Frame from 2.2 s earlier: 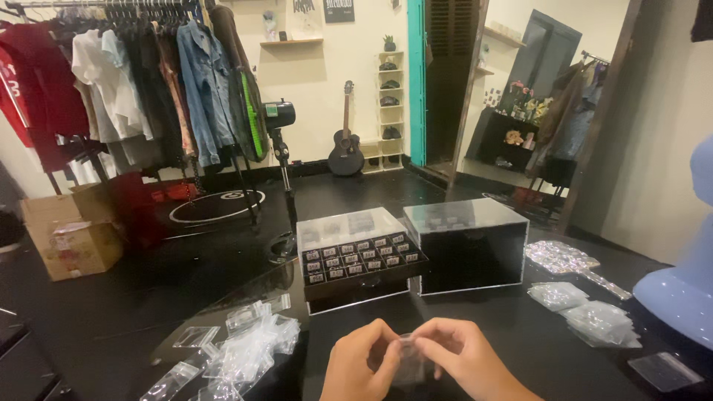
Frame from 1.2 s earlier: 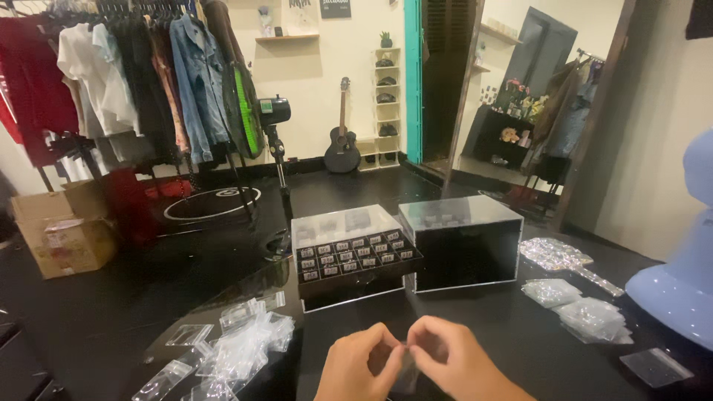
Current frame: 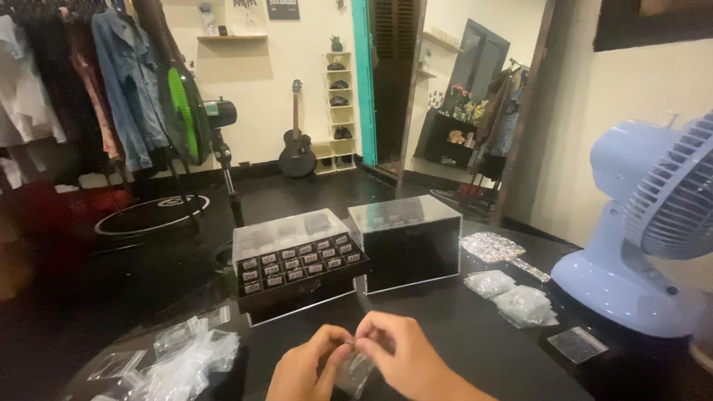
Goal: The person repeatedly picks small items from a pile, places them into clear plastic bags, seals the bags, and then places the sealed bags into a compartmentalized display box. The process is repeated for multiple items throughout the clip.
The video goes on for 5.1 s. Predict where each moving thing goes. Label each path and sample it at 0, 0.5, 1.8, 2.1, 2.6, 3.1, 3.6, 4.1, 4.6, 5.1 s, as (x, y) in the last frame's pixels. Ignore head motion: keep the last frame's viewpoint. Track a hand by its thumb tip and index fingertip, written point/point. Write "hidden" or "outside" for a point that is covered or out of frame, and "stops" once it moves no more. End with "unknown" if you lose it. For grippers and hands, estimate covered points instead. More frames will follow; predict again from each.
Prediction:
small clear zip bag: (354, 371) (354, 367) (352, 372) (404, 315) (509, 293) hidden hidden hidden hidden hidden
small clear zip bag: hidden hidden hidden hidden hidden hidden hidden hidden (173, 380) (354, 368)
left hand: (347, 347)/(348, 348) (346, 355)/(349, 345) (346, 351)/(349, 352) (346, 353)/(346, 345) (340, 360)/(345, 358) (335, 373)/(337, 368) (187, 381)/(174, 370) (167, 384)/(174, 352) (190, 366)/(200, 370) (353, 339)/(353, 341)
right hand: (358, 342)/(358, 349) (361, 342)/(356, 347) (356, 349)/(358, 356) (408, 295)/(408, 300) (501, 275)/(514, 277) (516, 292)/(528, 272) (388, 373)/(403, 375) (374, 386)/(389, 386) (369, 387)/(384, 388) (358, 344)/(359, 353)

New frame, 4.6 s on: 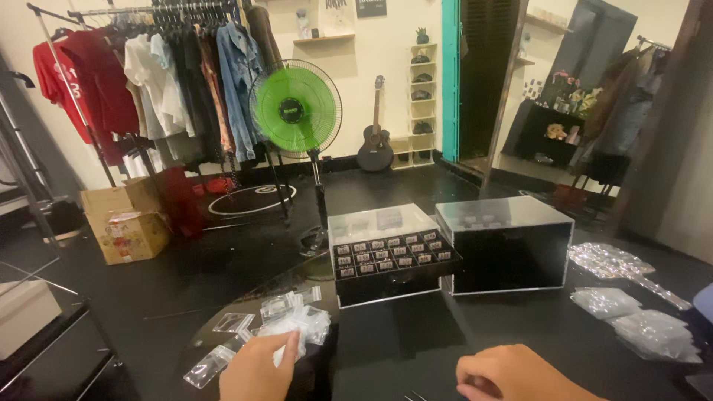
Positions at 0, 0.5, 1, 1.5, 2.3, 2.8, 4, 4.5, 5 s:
small clear zip bag: (281, 345) (450, 368) (446, 380) (452, 367) (445, 370) (434, 339) (420, 328) (421, 327) (432, 334)
left hand: (295, 336)/(301, 341) (450, 339)/(451, 341) (451, 361)/(454, 365) (439, 362)/(465, 370) (470, 378)/(457, 358) (446, 350)/(441, 342) (412, 317)/(437, 320) (410, 317)/(435, 319) (422, 325)/(451, 327)
right hand: (459, 390)/(476, 394) (454, 345)/(454, 354) (453, 361)/(458, 365) (459, 370)/(468, 375) (459, 368)/(478, 377) (425, 255)/(428, 264) (405, 256)/(410, 259) (410, 272)/(413, 277) (440, 312)/(432, 328)

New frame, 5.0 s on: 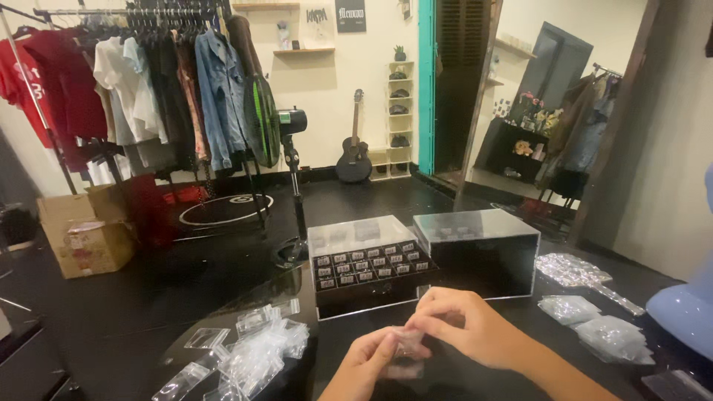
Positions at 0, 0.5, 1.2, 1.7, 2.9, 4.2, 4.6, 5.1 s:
small clear zip bag: (407, 342) (416, 372) (416, 373) (413, 370) (411, 372) (419, 373) (420, 374) (420, 367)
left hand: (397, 333)/(425, 335) (415, 353)/(414, 364) (415, 365)/(404, 381) (410, 361)/(411, 362) (398, 351)/(397, 364) (405, 357)/(415, 362) (409, 363)/(415, 348) (419, 364)/(414, 331)
right hand: (414, 320)/(407, 336) (422, 353)/(420, 356) (421, 360)/(428, 368) (424, 357)/(426, 363) (425, 353)/(426, 357) (430, 351)/(430, 361) (426, 354)/(425, 360) (423, 345)/(422, 354)

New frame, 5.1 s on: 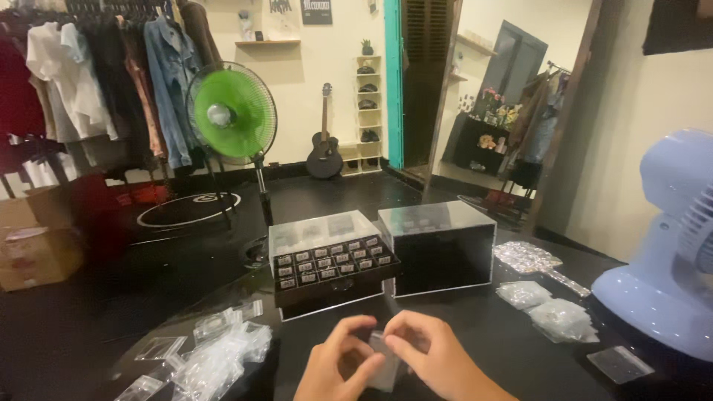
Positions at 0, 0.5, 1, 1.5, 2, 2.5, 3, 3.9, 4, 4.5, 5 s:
small clear zip bag: (383, 361) (382, 353) (373, 359) (373, 355) (381, 360) (519, 288) hidden hidden hidden hidden hidden
small clear zip bag: hidden hidden hidden hidden hidden hidden hidden hidden (214, 370) (359, 347) (382, 341)
left hand: (382, 358)/(377, 325) (396, 353)/(386, 359) (388, 354)/(365, 358) (362, 367)/(368, 369) (375, 369)/(376, 367) (356, 351)/(359, 356) (335, 353)/(332, 357) (229, 378)/(221, 360) (215, 367)/(226, 360) (351, 359)/(352, 366) (346, 379)/(332, 353)
right hand: (386, 339)/(386, 347) (389, 339)/(387, 344) (381, 350)/(377, 353) (381, 349)/(380, 353) (389, 346)/(382, 350) (520, 263)/(518, 266) (526, 275)/(536, 267) (397, 355)/(415, 368) (395, 356)/(414, 368) (378, 349)/(381, 354) (396, 338)/(402, 345)

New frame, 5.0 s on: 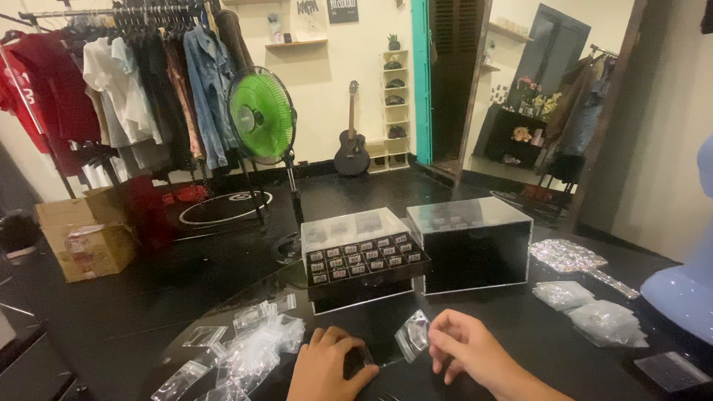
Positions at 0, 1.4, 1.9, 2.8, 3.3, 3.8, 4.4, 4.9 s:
small clear zip bag: (413, 335) (418, 356) (409, 372) (412, 356) (414, 343) (405, 341) (396, 338) (396, 339)
left hand: (377, 371)/(364, 345) (415, 335)/(418, 324) (417, 351)/(408, 345) (424, 371)/(412, 344) (424, 360)/(414, 319) (413, 352)/(406, 332) (406, 348)/(400, 334) (403, 348)/(399, 335)
right hand: (427, 333)/(433, 340) (421, 333)/(417, 337) (420, 342)/(426, 354) (422, 355)/(431, 355) (433, 345)/(441, 350) (407, 271)/(410, 275) (377, 255)/(372, 258) (382, 250)/(378, 257)

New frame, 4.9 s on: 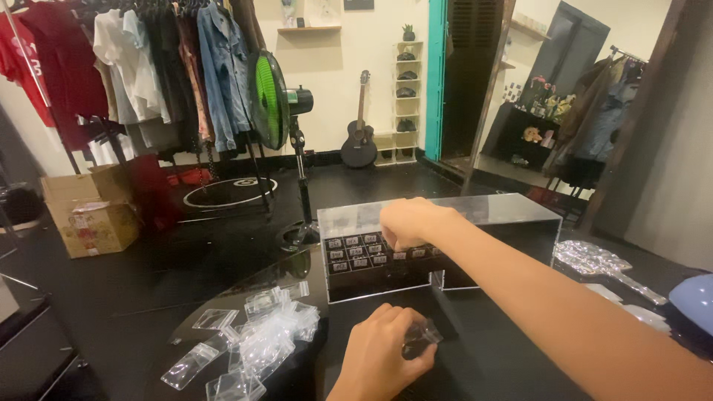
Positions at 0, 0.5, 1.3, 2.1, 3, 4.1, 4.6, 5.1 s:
small clear zip bag: (421, 338) (417, 332) (424, 339) (442, 352) (436, 347) (437, 353) (436, 350) (462, 334)
left hand: (428, 347)/(425, 333) (426, 341)/(415, 327) (440, 354)/(426, 334) (432, 335)/(425, 352) (424, 332)/(428, 336) (431, 336)/(428, 347) (428, 328)/(428, 339) (429, 335)/(428, 317)
right hand: (406, 243)/(402, 251) (395, 240)/(396, 242) (436, 334)/(439, 342) (438, 332)/(437, 338) (436, 336)/(441, 346) (439, 335)/(438, 339) (438, 329)/(443, 338) (464, 316)/(468, 320)

